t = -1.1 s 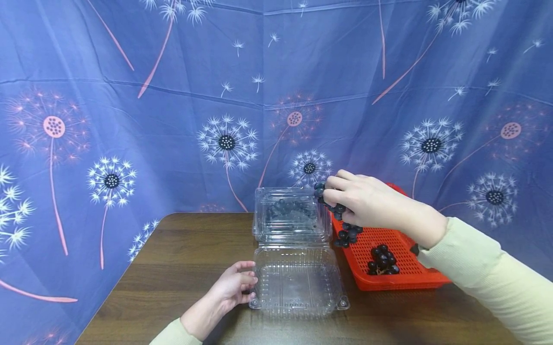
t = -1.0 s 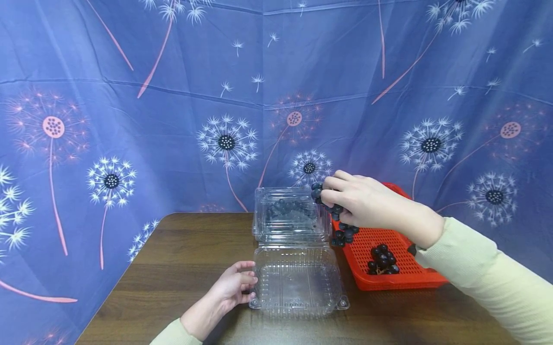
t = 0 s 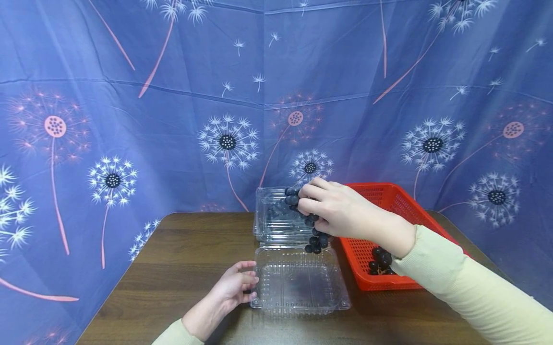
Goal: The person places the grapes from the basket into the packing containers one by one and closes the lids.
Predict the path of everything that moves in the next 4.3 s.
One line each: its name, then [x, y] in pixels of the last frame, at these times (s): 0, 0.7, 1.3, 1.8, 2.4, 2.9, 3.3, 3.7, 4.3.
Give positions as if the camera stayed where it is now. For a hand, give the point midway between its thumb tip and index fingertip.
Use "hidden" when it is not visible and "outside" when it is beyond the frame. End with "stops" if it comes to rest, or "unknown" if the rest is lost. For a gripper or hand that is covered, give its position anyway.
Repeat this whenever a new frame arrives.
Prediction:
large bunch of dark grapes: [310, 222] [290, 236] [283, 249] [291, 263] [302, 275] [309, 281] [309, 285] stops
right hand: [319, 212] [299, 227] [291, 244] [299, 259] [310, 273] [318, 279] [319, 284] [316, 283] [311, 279]

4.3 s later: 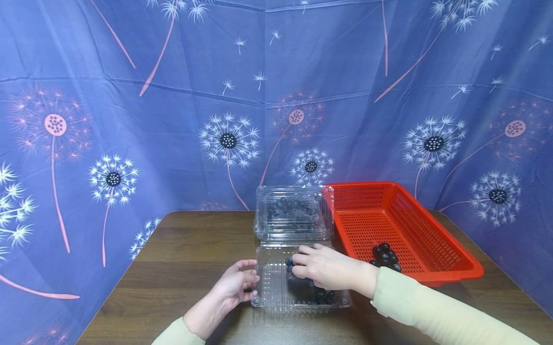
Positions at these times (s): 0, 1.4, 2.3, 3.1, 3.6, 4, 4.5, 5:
right hand: [312, 278] [302, 275] [304, 276] [305, 280] [307, 275] [314, 270] [323, 257] [338, 247]

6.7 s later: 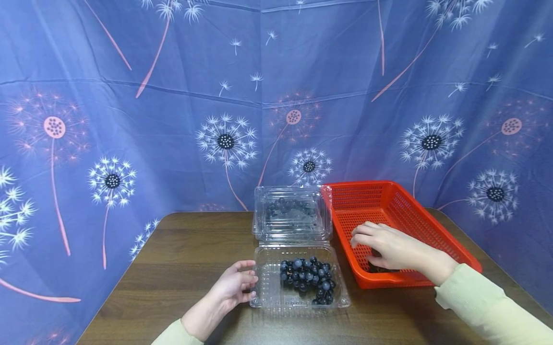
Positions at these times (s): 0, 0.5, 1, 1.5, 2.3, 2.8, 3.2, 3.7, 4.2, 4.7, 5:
small bunch of dark grapes: [380, 265] [380, 265] [380, 265] [376, 261] [377, 264] [377, 263] [376, 261] [376, 261] [374, 258] [373, 254] [372, 249]
right hand: [367, 254] [371, 257] [377, 261] [386, 260] [383, 263] [384, 265] [387, 261] [385, 260] [386, 256] [385, 249] [386, 246]

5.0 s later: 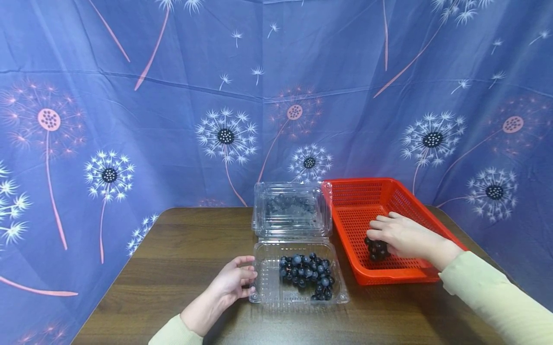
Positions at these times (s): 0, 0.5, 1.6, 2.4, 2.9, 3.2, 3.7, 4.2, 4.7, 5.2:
small bunch of dark grapes: [377, 248] [376, 245] [370, 235] [360, 228] [351, 225] [346, 223] [336, 224] [320, 225] [307, 229] [295, 234]
right hand: [385, 244] [383, 240] [380, 230] [370, 221] [363, 217] [359, 215] [348, 214] [333, 215] [319, 218] [306, 223]

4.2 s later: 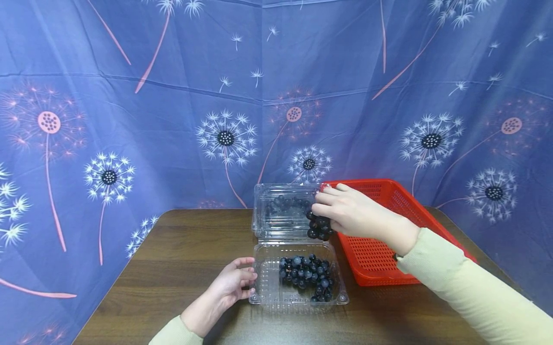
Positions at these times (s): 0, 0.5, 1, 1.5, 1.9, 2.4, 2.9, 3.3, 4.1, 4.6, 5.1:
small bunch of dark grapes: [320, 225] [306, 229] [294, 234] [282, 240] [272, 246] [266, 259] [265, 270] [268, 277] stops
right hand: [332, 215] [319, 218] [305, 223] [292, 229] [283, 235] [271, 250] [270, 259] [271, 264] [284, 280] [289, 288] [293, 287]

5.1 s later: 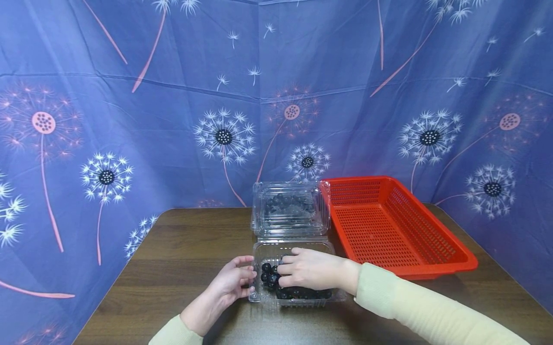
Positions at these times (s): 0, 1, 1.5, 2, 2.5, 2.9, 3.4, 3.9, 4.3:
left hand: [259, 270] [256, 269] [253, 269] [250, 268] [249, 268] [248, 266] [244, 256] [239, 236] [240, 224]
right hand: [293, 286] [307, 288] [314, 297] [318, 303] stops

